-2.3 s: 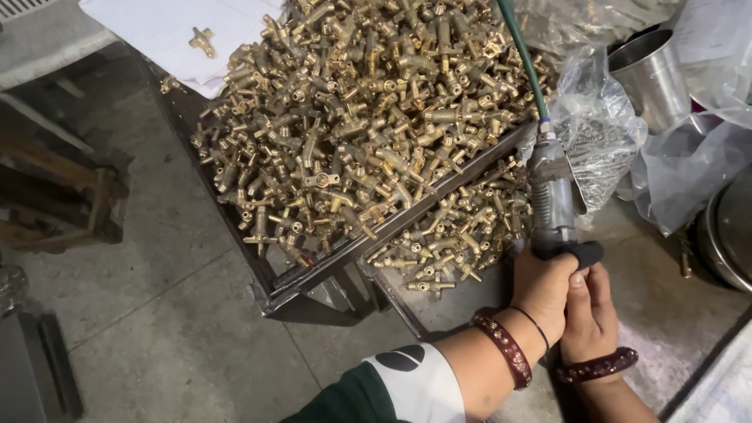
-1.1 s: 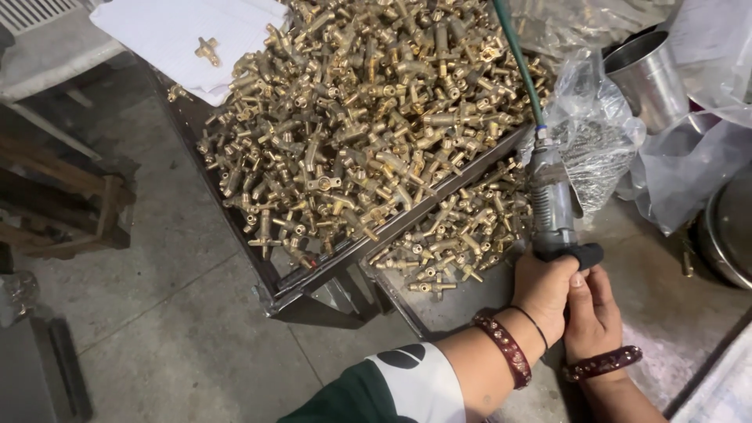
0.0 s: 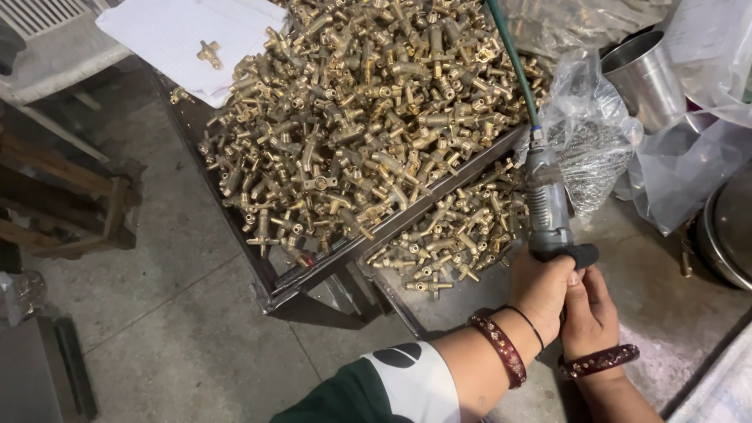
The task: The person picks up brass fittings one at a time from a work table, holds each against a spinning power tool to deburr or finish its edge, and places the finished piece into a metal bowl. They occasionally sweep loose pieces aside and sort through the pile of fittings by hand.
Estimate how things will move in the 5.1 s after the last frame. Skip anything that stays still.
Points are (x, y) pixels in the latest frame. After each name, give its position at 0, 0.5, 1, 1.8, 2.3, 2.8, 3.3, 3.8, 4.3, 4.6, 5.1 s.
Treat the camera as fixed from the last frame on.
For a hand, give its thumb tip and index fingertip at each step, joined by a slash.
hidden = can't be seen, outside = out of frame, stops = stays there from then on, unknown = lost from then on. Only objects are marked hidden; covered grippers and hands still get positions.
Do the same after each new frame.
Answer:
grey pneumatic power tool: (546, 204) (548, 203) (547, 204) (546, 203) (545, 202) (544, 200) (542, 201) (545, 205) (609, 230) outside outside
left hand: (580, 259)/(575, 254) (582, 257)/(576, 257) (579, 257)/(573, 254) (579, 256)/(570, 250) (578, 255)/(572, 249) (584, 252)/(571, 252) (580, 253)/(567, 248) (583, 253)/(567, 247) (605, 291)/(602, 272) outside/(706, 422) outside
right hand: (573, 277)/(567, 260) (573, 275)/(567, 259) (573, 275)/(566, 259) (574, 276)/(565, 262) (572, 274)/(566, 260) (568, 276)/(563, 262) (568, 275)/(561, 262) (567, 274)/(560, 260) (631, 336)/(632, 306) outside outside

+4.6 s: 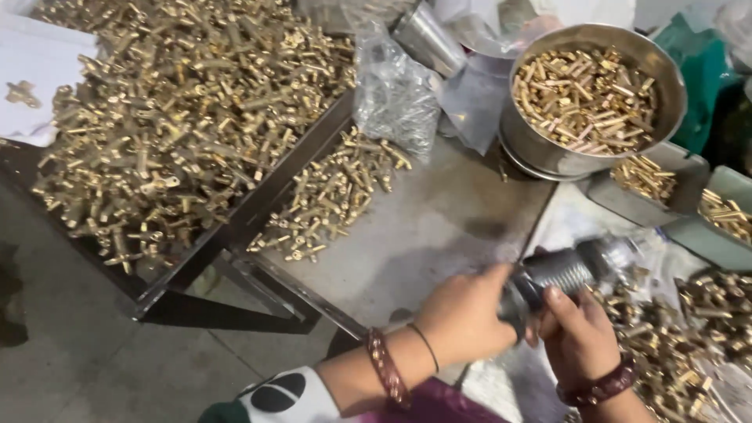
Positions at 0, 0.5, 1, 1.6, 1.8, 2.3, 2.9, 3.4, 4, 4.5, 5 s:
grey pneumatic power tool: (558, 274) outside outside (743, 401) (737, 383) (738, 415) outside outside outside outside outside
brass valve fitting: hidden hidden hidden (572, 315) (568, 313) (578, 317) (571, 348) (554, 356) hidden hidden hidden
brass valve fitting: (591, 280) (591, 280) (591, 280) (591, 280) (591, 280) (591, 280) (591, 280) (591, 280) (578, 282) (534, 344) (559, 347)
left hand: (520, 326)/(511, 274) (626, 386)/(637, 358) (584, 371)/(593, 345) (579, 292)/(593, 319) (574, 293)/(589, 319) (588, 291)/(608, 322) (594, 325)/(616, 348) (570, 327)/(583, 354) (566, 292)/(575, 279) (560, 304)/(555, 321) (587, 314)/(598, 352)
right hand: (557, 299)/(550, 284) outside outside (692, 409)/(708, 363) (694, 401)/(708, 352) outside/(721, 381) outside outside outside outside/(709, 400) outside/(725, 421)

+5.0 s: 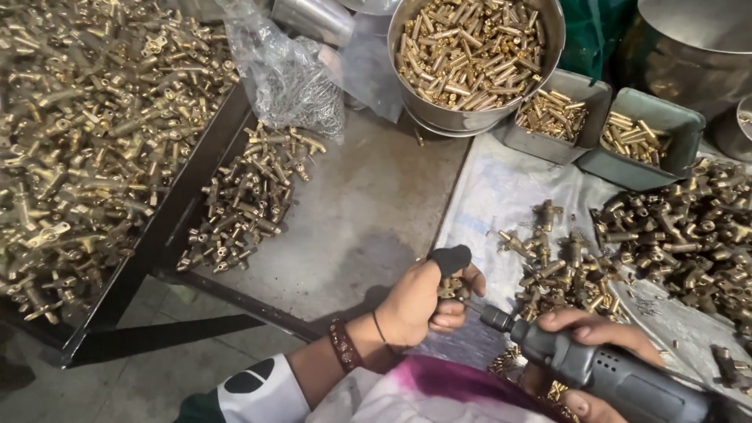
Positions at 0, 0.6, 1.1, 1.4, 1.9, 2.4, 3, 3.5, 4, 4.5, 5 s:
grey pneumatic power tool: (605, 370) (614, 344) (584, 368) (542, 392) (550, 379) (586, 340) (603, 351) (579, 365) (582, 367) (535, 368) (547, 356)
brass valve fitting: (516, 246) (516, 246) (516, 246) (516, 246) (487, 240) (454, 281) (462, 276) (464, 281) (462, 286) (312, 212) (312, 212)
brass valve fitting: (546, 215) (546, 215) (546, 215) (546, 215) (546, 215) (546, 215) (546, 215) (546, 215) (546, 215) (546, 215) (511, 214)
left hand: (462, 255)/(474, 290) (457, 264)/(480, 278) (408, 255)/(407, 252) (443, 241)/(448, 205) (470, 238)/(482, 226) (462, 248)/(473, 267) (469, 246)/(482, 273) (473, 259)/(487, 278) (468, 261)/(483, 279) (510, 224)/(502, 202) (528, 196)/(530, 201)
right hand: (560, 385)/(579, 336) (596, 358)/(581, 302) (528, 379)/(538, 338) (488, 394)/(487, 348) (508, 380)/(506, 341) (534, 346)/(557, 306) (554, 364)/(576, 320) (539, 376)/(549, 333) (530, 373)/(548, 333) (522, 356)/(504, 335) (530, 342)/(516, 321)

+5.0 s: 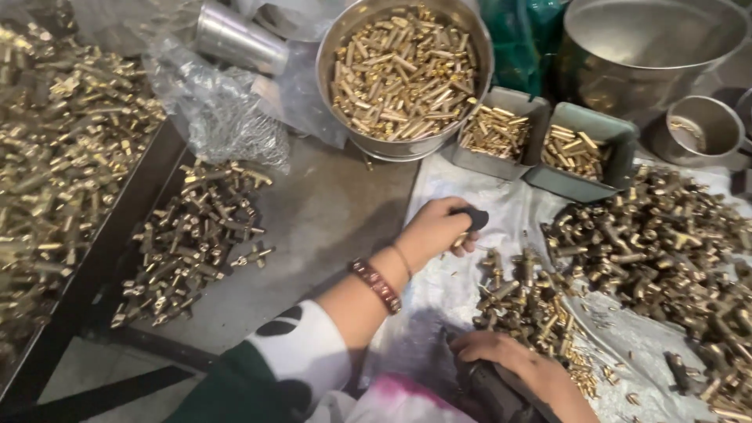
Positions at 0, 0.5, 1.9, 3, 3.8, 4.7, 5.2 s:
grey pneumatic power tool: (499, 394) (538, 376) (536, 394) (565, 379) (579, 370) (575, 370) (577, 380)
brass valve fitting: (462, 239) (426, 308) hidden hidden hidden hidden hidden
brass valve fitting: (492, 266) (492, 266) (492, 266) (420, 308) (418, 313) (427, 323) (420, 316)
left hand: (474, 223)/(477, 226) (433, 286)/(443, 305) (349, 266)/(352, 244) (424, 283)/(437, 302) (426, 284)/(450, 307) (428, 310)/(454, 313) (428, 285)/(451, 308)
right hand: (483, 380)/(468, 357) (485, 390)/(500, 343) (479, 401)/(488, 356) (509, 389)/(521, 342) (544, 393)/(535, 330) (545, 391)/(535, 331) (544, 402)/(540, 342)

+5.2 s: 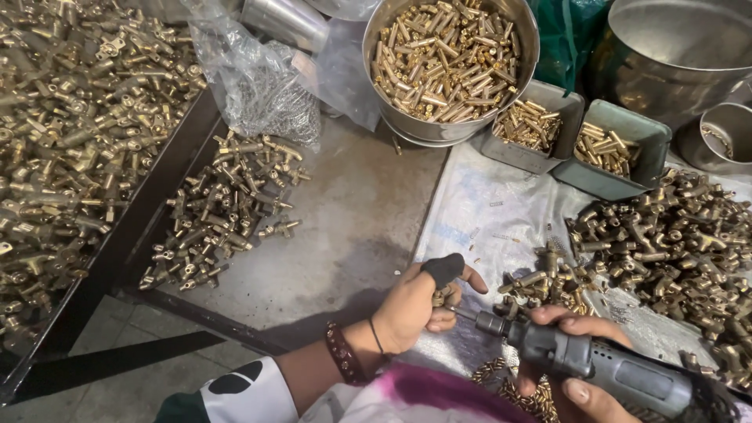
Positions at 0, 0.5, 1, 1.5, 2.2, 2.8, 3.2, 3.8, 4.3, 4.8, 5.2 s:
grey pneumatic power tool: (605, 365) (600, 369) (547, 397) (523, 392) (526, 400) (524, 397) (575, 378) (587, 378) (610, 355) (598, 366) (520, 388)
brass valve fitting: hidden hidden hidden (523, 281) (523, 281) (484, 274) (448, 284) (450, 288) (449, 301) hidden hidden
left hand: (457, 265)/(478, 289) (458, 275)/(480, 288) (463, 278)/(477, 299) (469, 290)/(481, 315) (432, 251)/(440, 232) (473, 274)/(482, 260) (460, 263)/(459, 268) (458, 260)/(469, 292) (458, 274)/(480, 288) (447, 286)/(462, 297) (468, 252)/(457, 242)
right hand: (569, 384)/(569, 328) (561, 387)/(565, 332) (532, 411)/(528, 377) (537, 413)/(520, 394) (509, 390)/(492, 362) (514, 387)/(497, 360) (523, 385)/(548, 339) (541, 392)/(563, 343) (577, 376)/(574, 317) (550, 379)/(557, 333) (501, 380)/(486, 350)

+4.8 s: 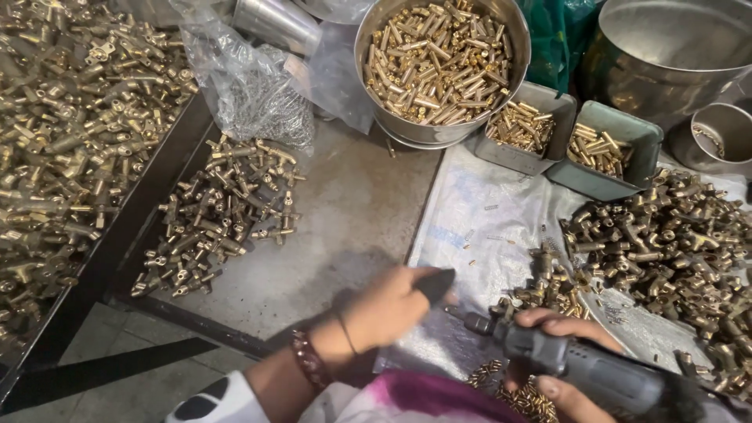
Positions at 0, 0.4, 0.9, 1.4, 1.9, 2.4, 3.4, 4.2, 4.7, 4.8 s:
grey pneumatic power tool: (587, 368) (512, 391) (510, 383) (578, 363) (599, 364) (608, 360) (505, 387) (546, 375) (572, 372) (582, 372)
brass valve fitting: (544, 258) (544, 258) (547, 266) (449, 285) (459, 283) (457, 291) hidden hidden hidden hidden
brass valve fitting: hidden hidden hidden hidden hidden hidden hidden (443, 269) (449, 287) (450, 286)
left hand: (438, 290)/(454, 300) (459, 256)/(448, 246) (534, 266)/(536, 256) (463, 259)/(471, 279) (468, 247)/(486, 287) (458, 274)/(489, 270) (433, 237)/(442, 214) (457, 242)/(459, 246) (459, 263)/(468, 290) (457, 255)/(471, 288)
right hand: (541, 381)/(547, 336) (493, 384)/(478, 353) (502, 385)/(488, 356) (540, 375)/(566, 333) (560, 380)/(577, 330) (572, 374)/(580, 323) (487, 381)/(477, 357) (512, 390)/(521, 346) (532, 388)/(559, 342) (539, 384)/(563, 341)

